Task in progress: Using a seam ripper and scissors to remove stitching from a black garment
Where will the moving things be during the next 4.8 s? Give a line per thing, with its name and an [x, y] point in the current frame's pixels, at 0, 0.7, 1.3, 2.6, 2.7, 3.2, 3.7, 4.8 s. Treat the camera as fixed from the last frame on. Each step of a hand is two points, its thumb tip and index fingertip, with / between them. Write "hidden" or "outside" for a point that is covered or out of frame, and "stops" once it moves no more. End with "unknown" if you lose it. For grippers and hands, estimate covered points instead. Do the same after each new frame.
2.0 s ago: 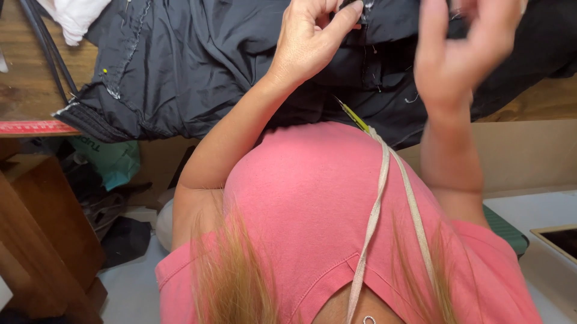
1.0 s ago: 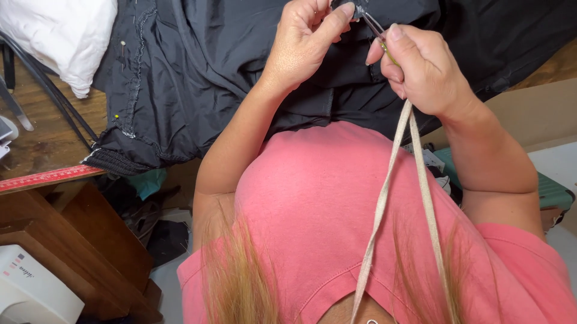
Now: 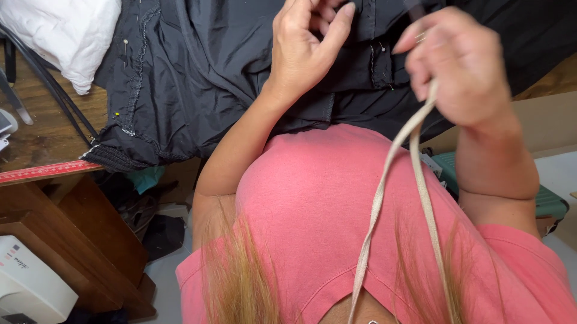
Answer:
green-handled thread snips: [420, 29] outside [336, 64] [337, 32] [335, 33] [333, 33] [323, 21] [337, 26]
black garment: [288, 76] [286, 58] [252, 80] [252, 86] [251, 87] [251, 86] [252, 84] [255, 79]
left hand: [348, 10]/[338, 8] [396, 1]/outside [295, 36]/[297, 23] [302, 9]/[309, 31] [300, 7]/[309, 32] [299, 6]/[309, 31] [297, 3]/[308, 26] [307, 11]/[311, 25]
right hand: [426, 33]/[406, 44] outside [335, 60]/[331, 56] [335, 34]/[350, 39] [335, 35]/[348, 36] [334, 36]/[345, 37] [329, 21]/[325, 36] outside/[333, 38]

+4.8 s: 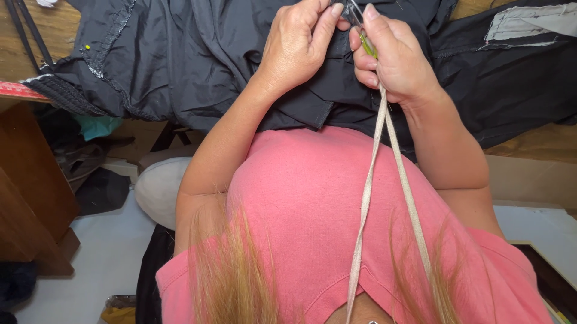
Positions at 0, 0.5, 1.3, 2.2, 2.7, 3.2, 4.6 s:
green-handled thread snips: [363, 35] [410, 18] [422, 19] [381, 71] [385, 76] [381, 76] [422, 43]
left hand: [338, 7]/[335, 23] [337, 20]/[336, 32] [350, 32]/[358, 40] [354, 26]/[354, 49] [353, 25]/[353, 48] [355, 28]/[352, 48] [341, 55]/[342, 60]
right hand: [368, 5]/[352, 44] [367, 15]/[395, 19] [388, 5]/[411, 35] [389, 55]/[364, 73] [392, 56]/[366, 78] [386, 56]/[361, 75] [383, 33]/[396, 45]

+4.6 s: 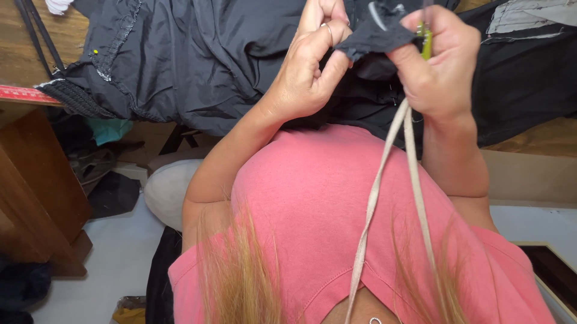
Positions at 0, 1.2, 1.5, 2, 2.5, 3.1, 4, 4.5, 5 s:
green-handled thread snips: [426, 36] [435, 39] [435, 44] [435, 43] [418, 87] [423, 78] [372, 149] stops
black garment: [270, 59] [280, 57] [276, 60] [264, 60] [276, 62] [268, 68] [320, 79] [322, 68] [323, 72]
left hand: [344, 50]/[344, 55] [358, 40]/[354, 61] [375, 47]/[383, 29] [354, 66]/[355, 34] [368, 78]/[394, 24] [363, 77]/[353, 66] [349, 79]/[347, 85] [376, 89]/[381, 103] [391, 98]/[393, 102]
right hand: [386, 28]/[400, 39] [408, 26]/[412, 43] [406, 28]/[409, 45] [409, 26]/[413, 36] [370, 68]/[385, 71] [391, 57]/[392, 63] unknown

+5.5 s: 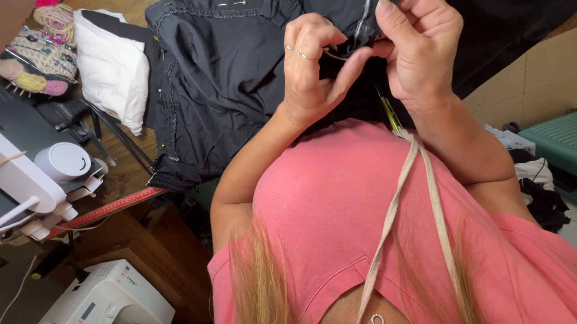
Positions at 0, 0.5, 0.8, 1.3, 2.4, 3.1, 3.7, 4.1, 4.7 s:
black garment: [279, 72] [270, 70] [270, 72] [279, 69] [311, 90] [305, 76] [282, 99] stops
left hand: [368, 52]/[340, 41] [346, 46]/[331, 45] [332, 41]/[330, 40] [345, 44]/[354, 41] [416, 76]/[423, 16] [376, 31]/outside [305, 43]/[309, 47] [306, 49]/[314, 40] [315, 58]/[319, 53]
right hand: [380, 1]/[381, 5] outside/[378, 12] outside/[377, 4] [372, 4]/[380, 4] [443, 53]/[419, 49] [427, 43]/[438, 18] [322, 74]/[346, 48] [343, 65]/[335, 75] [343, 65]/[360, 47]

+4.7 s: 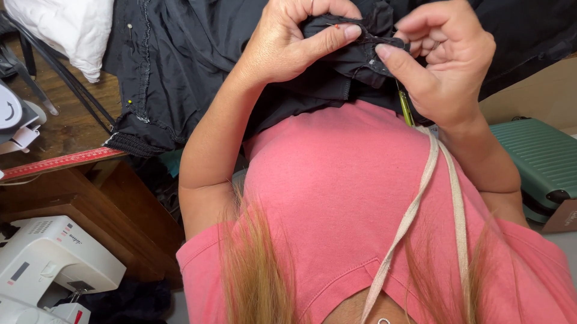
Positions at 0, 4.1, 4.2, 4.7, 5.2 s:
left hand: [356, 29]/[359, 22] [367, 33]/[371, 17] [368, 34]/[370, 19] [366, 45]/[366, 36] [360, 38]/[357, 30]
right hand: [378, 43]/[405, 26] [389, 19]/[387, 33] [386, 23]/[384, 35] [374, 33]/[378, 37] [383, 40]/[387, 39]

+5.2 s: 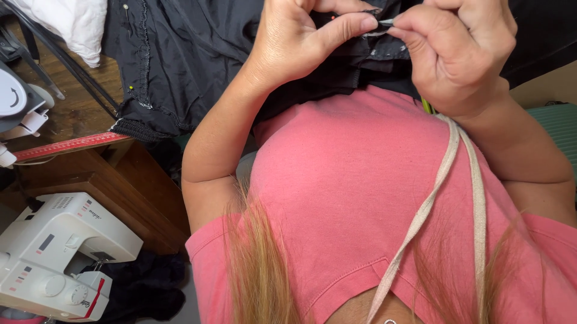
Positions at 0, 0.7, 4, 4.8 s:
black garment: [302, 59] [304, 60] [266, 30] [287, 37]
left hand: [372, 20]/[369, 10] [374, 30]/[377, 16] [362, 4]/outside [360, 2]/outside
right hand: [397, 22]/[403, 20] [402, 10]/[403, 26] outside/[389, 18] outside/[411, 5]

